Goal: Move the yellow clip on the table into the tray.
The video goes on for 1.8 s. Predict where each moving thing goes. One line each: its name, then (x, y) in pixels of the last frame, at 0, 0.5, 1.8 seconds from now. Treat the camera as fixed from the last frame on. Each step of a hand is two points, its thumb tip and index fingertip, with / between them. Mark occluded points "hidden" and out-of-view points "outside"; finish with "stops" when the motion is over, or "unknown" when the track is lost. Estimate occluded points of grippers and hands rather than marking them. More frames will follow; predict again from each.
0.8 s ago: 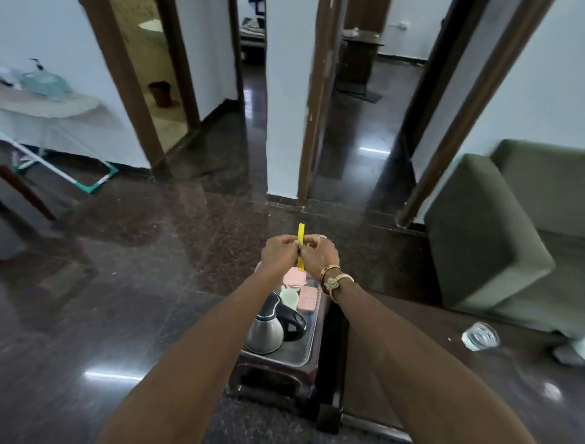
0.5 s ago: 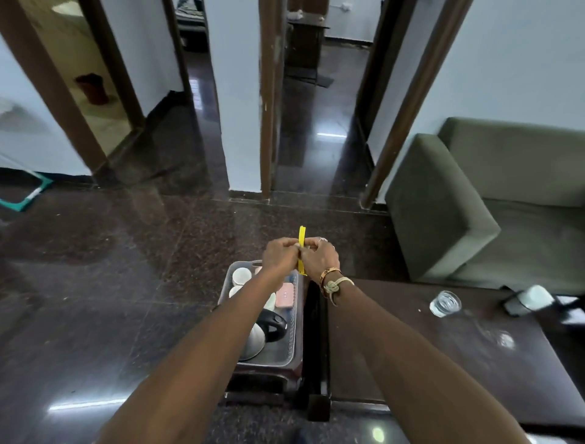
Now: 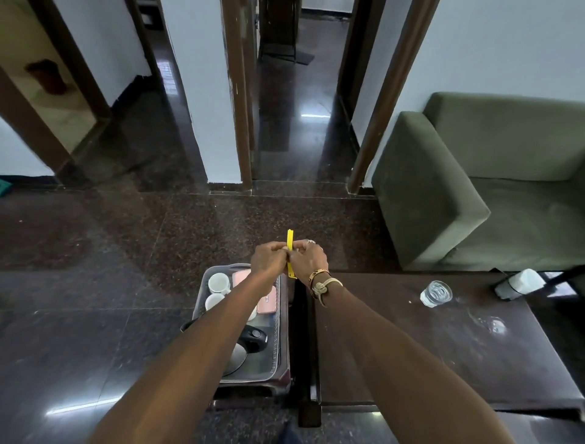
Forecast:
yellow clip: (291, 254) (274, 278) (267, 288)
left hand: (285, 253)/(293, 250) (271, 281)/(280, 277) (262, 285)/(268, 287)
right hand: (285, 249)/(286, 249) (273, 278)/(270, 275) (265, 288)/(266, 282)

